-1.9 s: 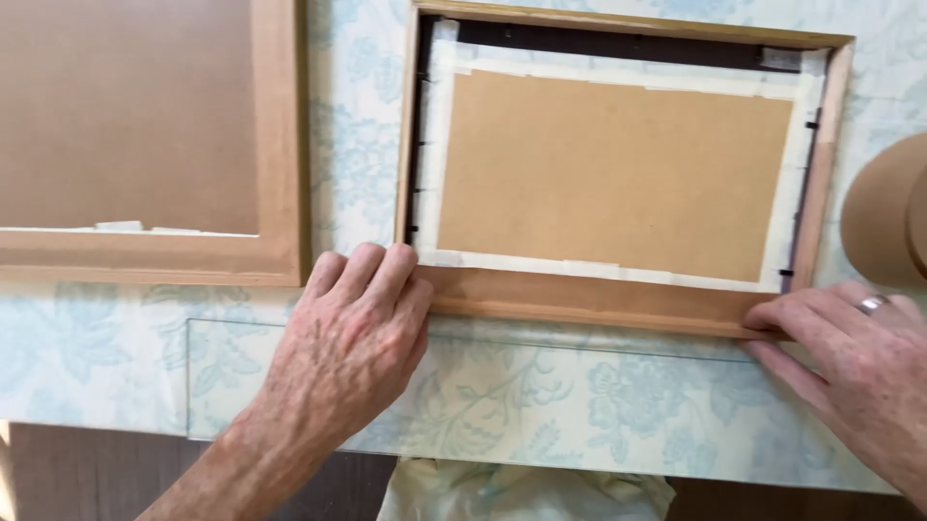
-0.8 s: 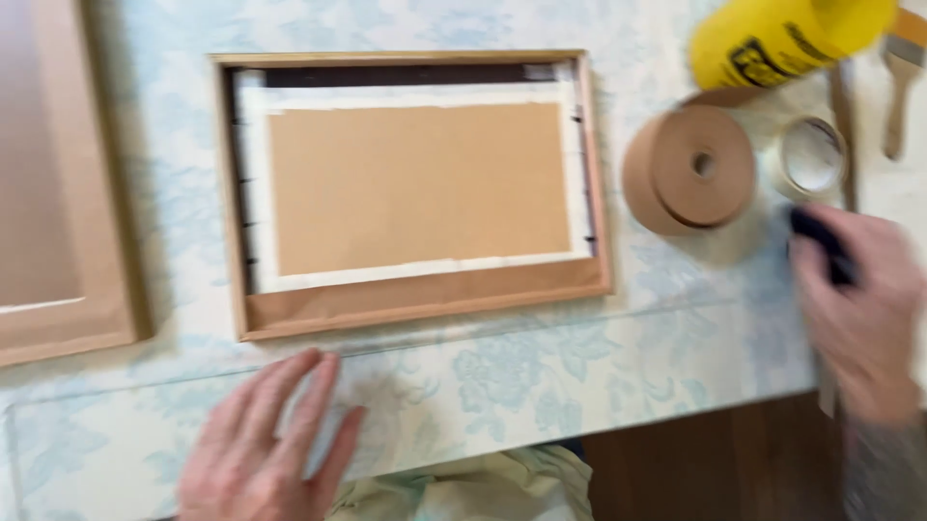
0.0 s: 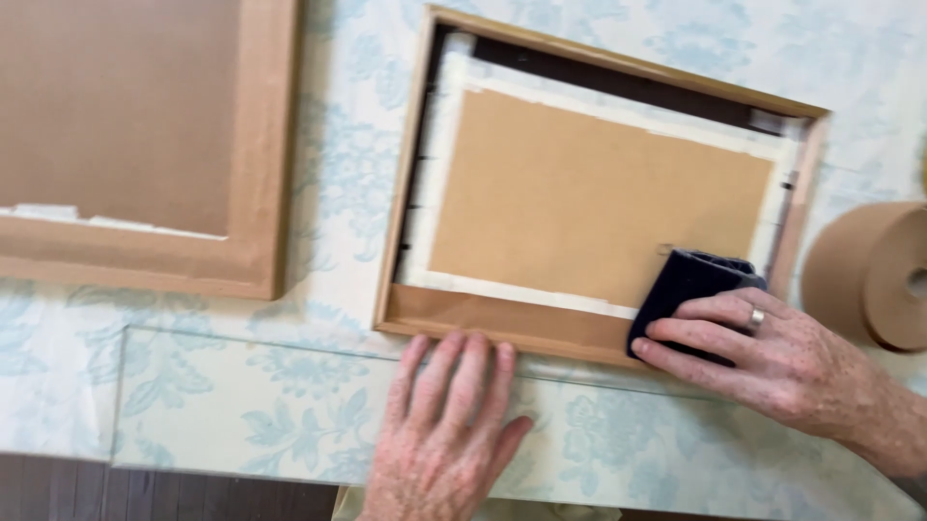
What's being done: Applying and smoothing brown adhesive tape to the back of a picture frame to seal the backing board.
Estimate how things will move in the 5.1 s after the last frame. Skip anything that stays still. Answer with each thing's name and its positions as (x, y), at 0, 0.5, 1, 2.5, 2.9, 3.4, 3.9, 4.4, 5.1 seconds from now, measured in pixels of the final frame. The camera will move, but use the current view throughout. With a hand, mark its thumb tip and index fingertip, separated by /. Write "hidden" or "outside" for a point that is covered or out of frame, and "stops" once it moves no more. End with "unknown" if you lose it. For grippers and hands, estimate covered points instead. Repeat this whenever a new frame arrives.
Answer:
small gold wooden picture frame: (601, 200) (602, 200) (599, 201) (603, 209) (599, 202) (586, 205) (571, 199) (577, 203) (566, 218)
folded dark blue cloth: (695, 301) (445, 255) (448, 258) (794, 241) (782, 300) (533, 270) (444, 257) (442, 266) (470, 306)
left hand: (538, 415)/(507, 348) (527, 413)/(507, 362) (538, 435)/(506, 353) (542, 445)/(492, 351) (551, 460)/(498, 343) (548, 441)/(493, 346) (547, 460)/(491, 345) (548, 462)/(492, 344) (418, 413)/(414, 390)
right hand: (691, 351)/(643, 341) (454, 316)/(418, 309) (470, 317)/(418, 309) (825, 328)/(754, 296) (778, 351)/(722, 342) (510, 318)/(487, 312) (456, 318)/(420, 307) (465, 328)/(421, 309) (498, 351)/(445, 330)

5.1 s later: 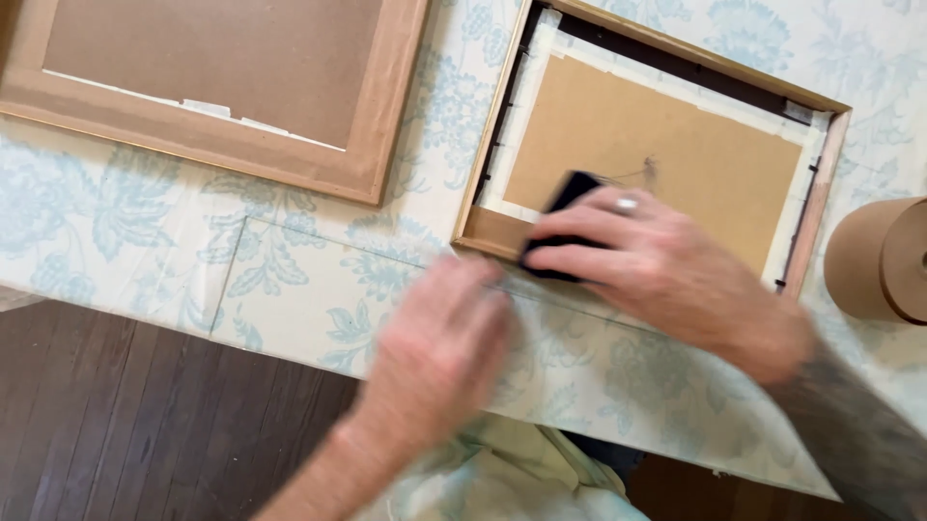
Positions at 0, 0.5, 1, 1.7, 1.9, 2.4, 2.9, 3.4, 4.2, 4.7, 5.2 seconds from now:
small gold wooden picture frame: (652, 162) (635, 164) (651, 174) (687, 189) (690, 190) (715, 200) (722, 202) (658, 184) (636, 181) (646, 179) (647, 186)
folded dark blue cloth: (572, 220) (589, 247) (538, 227) (692, 279) (814, 313) (588, 237) (873, 301) (804, 284) (793, 275) (564, 204) (680, 239)
left hand: (507, 321)/(506, 299) (506, 154)/(513, 83) (495, 153)/(519, 87) (506, 161)/(534, 99) (508, 163)/(532, 98) (511, 168)/(543, 103) (520, 180)/(523, 110) (614, 373)/(608, 301) (633, 393)/(601, 299) (634, 406)/(601, 294) (638, 401)/(602, 299)
right hand: (574, 283)/(535, 254) (601, 305)/(554, 286) (514, 280)/(498, 270) (679, 331)/(666, 325) (790, 351)/(773, 347) (561, 278)/(555, 288) (878, 354)/(860, 323) (815, 334)/(779, 324) (788, 317)/(753, 308) (538, 240)/(531, 242) (673, 285)/(639, 274)

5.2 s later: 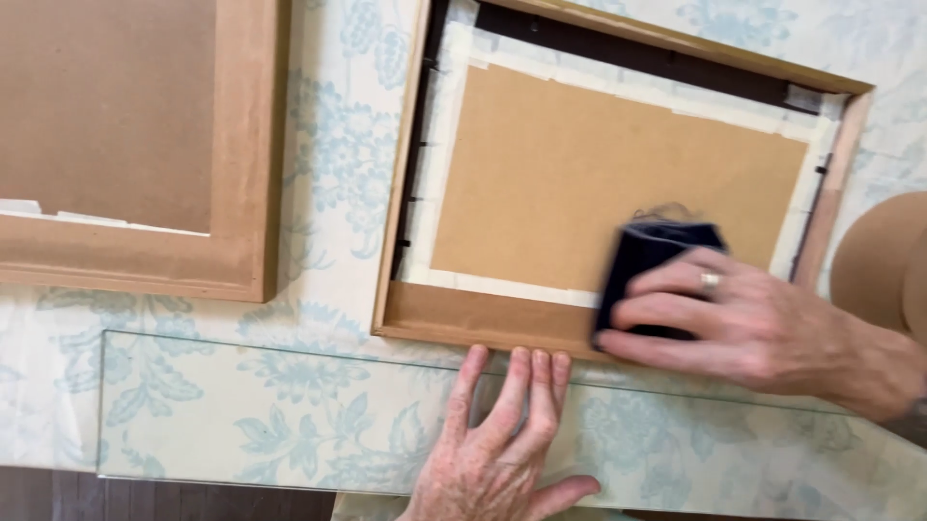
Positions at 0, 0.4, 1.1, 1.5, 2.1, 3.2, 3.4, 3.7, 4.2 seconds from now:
small gold wooden picture frame: (616, 195) (623, 190) (625, 195) (617, 197) (636, 199) hidden hidden hidden hidden
folded dark blue cloth: (655, 278) (538, 257) (576, 262) (776, 285) hidden outside stops
right hand: (647, 342)/(604, 334) (535, 337)/(487, 324) (581, 340)/(528, 329) (809, 349)/(759, 345) unknown

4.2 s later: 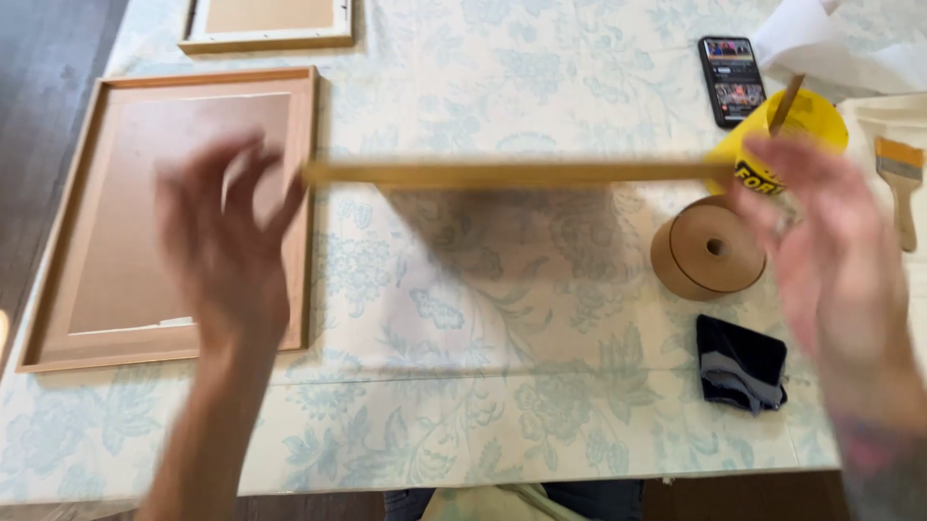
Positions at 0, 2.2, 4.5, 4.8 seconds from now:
small gold wooden picture frame: (514, 175) (491, 250) (485, 248) hidden
folded dark blue cloth: (742, 363) (534, 311) (508, 328) (400, 323)
left hand: (172, 182)/(241, 152) (404, 226)/(409, 206) (400, 221)/(408, 203) unknown
right hand: (810, 192)/(777, 144) (560, 342)/(550, 333) (585, 349)/(579, 336) (468, 348)/(463, 339)

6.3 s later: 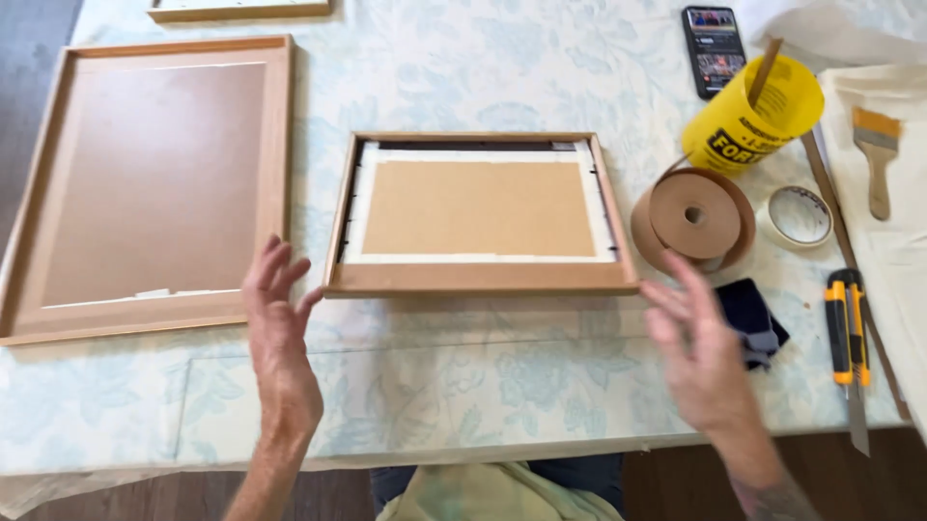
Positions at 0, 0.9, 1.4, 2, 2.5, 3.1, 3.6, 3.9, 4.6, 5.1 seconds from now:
small gold wooden picture frame: (478, 214) (481, 113) (464, 201) (464, 176) (463, 166) (461, 189) (464, 228) (464, 238) (460, 236) (445, 223)
folded dark blue cloth: (750, 321) (750, 321) (750, 321) (750, 321) (750, 321) (750, 321) (750, 321) (672, 305) (421, 171) (419, 158)
left hand: (280, 311)/(282, 247) (104, 111)/(174, 56) (302, 259)/(270, 224) (395, 209)/(369, 197) (392, 74)/(404, 115) (354, 205)/(353, 197) (331, 214)/(356, 207) (363, 247)/(353, 213) (371, 248)/(334, 198) (372, 248)/(330, 196)
right hand: (652, 312)/(667, 252) (785, 125)/(752, 76) (689, 286)/(672, 243) (545, 163)/(568, 132) (492, 237)/(519, 203) (545, 143)/(582, 115) (548, 268)/(580, 224) (641, 311)/(642, 282) (462, 185)/(445, 168) (449, 176)/(443, 169)

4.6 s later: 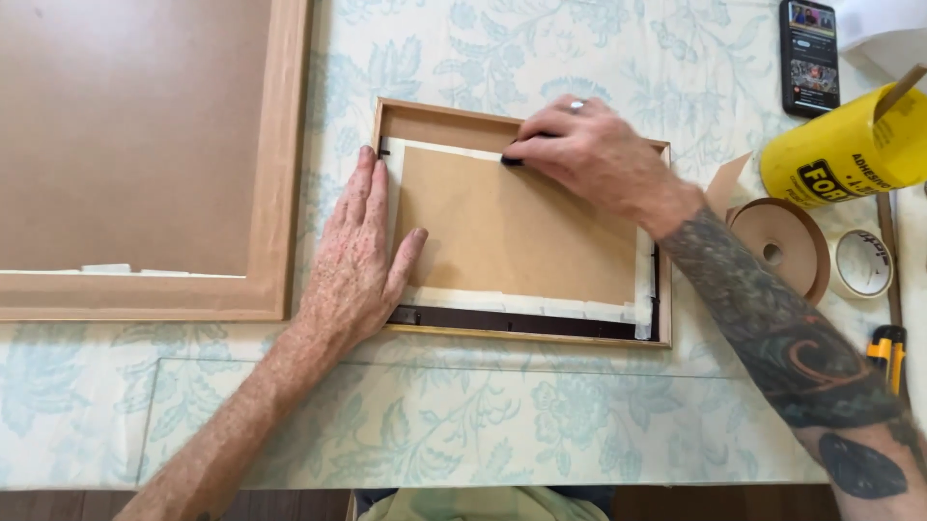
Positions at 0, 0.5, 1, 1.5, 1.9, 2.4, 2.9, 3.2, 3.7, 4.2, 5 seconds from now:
folded dark blue cloth: (519, 155) (509, 133) (417, 127) (905, 301) (863, 335) (877, 355) (877, 355) (877, 355) (877, 355) hidden hidden
roll of brown paper tape: (773, 252) (773, 252) (773, 252) (773, 252) (773, 252) (773, 252) (761, 251) (756, 249) (792, 287) (783, 308) (812, 293)
left hand: (419, 232)/(381, 163) (421, 233)/(378, 161) (420, 230)/(377, 159) (455, 262)/(436, 176) (562, 346)/(571, 264) (761, 255)/(713, 218) (775, 197)/(743, 184) (767, 186)/(759, 168) (814, 214)/(766, 175) (721, 268)/(711, 208) (660, 231)/(643, 171)
right hand: (537, 168)/(520, 144) (521, 154)/(515, 143) (431, 146)/(429, 135) (850, 266)/(866, 243) (841, 310)/(856, 293) (878, 259)/(879, 231) (812, 248)/(824, 209) (786, 250)/(807, 214) (815, 309)/(847, 220) (822, 347)/(848, 259) (808, 342)/(862, 277)

